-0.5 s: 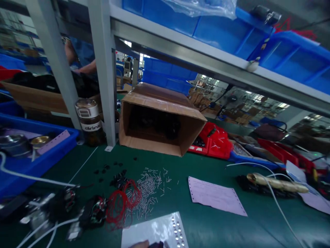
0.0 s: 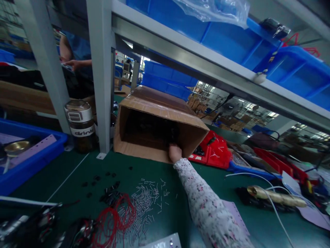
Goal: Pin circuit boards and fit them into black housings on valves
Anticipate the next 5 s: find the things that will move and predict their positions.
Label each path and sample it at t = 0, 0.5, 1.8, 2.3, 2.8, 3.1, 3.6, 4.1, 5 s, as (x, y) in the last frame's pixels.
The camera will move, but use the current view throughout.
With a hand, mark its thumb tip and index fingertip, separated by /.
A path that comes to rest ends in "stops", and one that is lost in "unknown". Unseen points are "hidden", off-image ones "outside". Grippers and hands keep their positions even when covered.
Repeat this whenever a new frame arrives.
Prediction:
black tweezers: hidden outside outside outside outside outside outside outside (168, 195)
right hand: (166, 145)/(167, 146) outside outside outside outside outside outside outside (168, 199)/(164, 197)

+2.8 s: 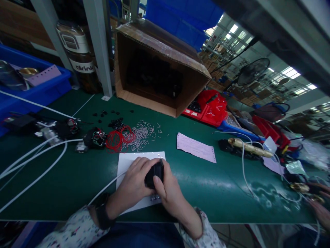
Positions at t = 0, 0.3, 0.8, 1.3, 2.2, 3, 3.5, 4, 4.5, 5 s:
valve with circuit board housing and white cable: (152, 177) (142, 172) (142, 176) (146, 169) (141, 161) (134, 184) (148, 182) (136, 176) (139, 169) (138, 171)
black housing cover: (158, 173) (152, 171) (146, 174) (147, 178) hidden hidden hidden (134, 188) (139, 179) (138, 181)
black tweezers: (165, 170) (163, 173) (162, 174) (165, 172) (159, 134) hidden hidden hidden (160, 151) (151, 164)
left hand: (156, 185)/(158, 162) (151, 187)/(145, 159) (148, 159)/(148, 165) (148, 177)/(151, 165) (134, 172)/(137, 168) (123, 181)/(129, 173) (149, 170)/(147, 165) (116, 169)/(111, 170) (125, 166)/(124, 167) (127, 168)/(128, 170)
right hand: (155, 177)/(158, 159) (153, 177)/(152, 172) (144, 182)/(149, 172) (150, 181)/(152, 165) (159, 136)/(156, 136) unknown

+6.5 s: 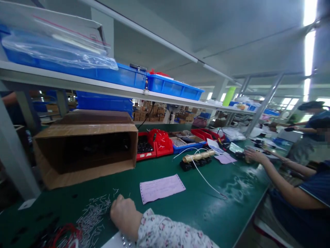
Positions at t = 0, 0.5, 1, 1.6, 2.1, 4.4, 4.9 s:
valve with circuit board housing and white cable: hidden hidden hidden outside outside (141, 206) (163, 191)
black housing cover: hidden hidden hidden outside outside (130, 207) (157, 195)

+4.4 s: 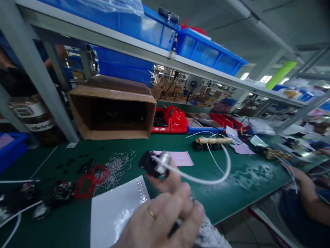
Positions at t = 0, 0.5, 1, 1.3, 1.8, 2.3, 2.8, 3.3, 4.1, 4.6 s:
valve with circuit board housing and white cable: (156, 164) (176, 159) (187, 156) stops
black housing cover: (146, 163) (169, 160) (183, 159) stops
black tweezers: hidden hidden (176, 190) (128, 196) (134, 195) (125, 200) (98, 146) (134, 191) (122, 215) (118, 227)
valve with circuit board housing and white cable: (59, 194) (59, 194) (55, 205) (103, 217) (110, 222) (109, 222) (114, 220) (112, 219) (115, 222) (111, 224)
left hand: (174, 232)/(193, 213) (19, 237)/(7, 220) (62, 218)/(59, 190) (96, 229)/(102, 194) (117, 235)/(110, 208) (117, 236)/(109, 205) (116, 239)/(108, 207) (121, 229)/(115, 203) (123, 231)/(113, 204) (117, 236)/(108, 207)

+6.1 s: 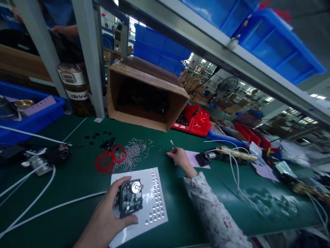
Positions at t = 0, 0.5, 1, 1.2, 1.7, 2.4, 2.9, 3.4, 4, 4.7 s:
black tweezers: (173, 146) (169, 144) (129, 192) (140, 180) (142, 165) (128, 171) (132, 172) (145, 179) (148, 186) (180, 190)
valve with circuit board housing and white cable: (131, 197) (132, 195) (128, 193) (131, 193) (132, 194) (133, 195) (133, 195) (132, 195) (133, 191) (133, 190)
left hand: (130, 215)/(127, 180) (134, 210)/(131, 175) (134, 203)/(132, 181) (135, 207)/(131, 181) (133, 208)/(132, 182) (132, 211)/(123, 191) (132, 212)/(129, 182) (121, 184)/(127, 179) (125, 196)/(128, 175) (130, 200)/(126, 173)
right hand: (170, 154)/(171, 155) (167, 149)/(168, 151) (130, 199)/(127, 199) (136, 184)/(136, 186) (135, 178)/(137, 179) (125, 182)/(130, 180) (136, 181)/(136, 183) (139, 183)/(138, 190) (139, 195)/(136, 187) (178, 183)/(165, 194)

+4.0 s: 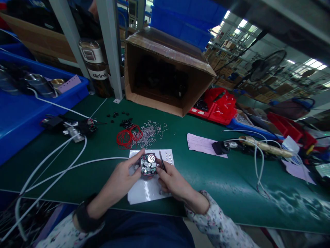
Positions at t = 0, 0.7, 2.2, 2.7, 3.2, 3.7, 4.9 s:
black tweezers: (162, 162) (194, 170) (192, 184) (193, 185) (176, 171) stops
left hand: (142, 167)/(144, 150) (146, 171)/(142, 148) (148, 171)/(141, 149) (147, 173)/(141, 149) (145, 178)/(142, 154) stops
right hand: (155, 167)/(151, 161) (193, 163)/(178, 171) (183, 180)/(181, 185) (182, 181)/(183, 184) (168, 170)/(169, 169) (167, 170)/(168, 169) (165, 169)/(165, 169)

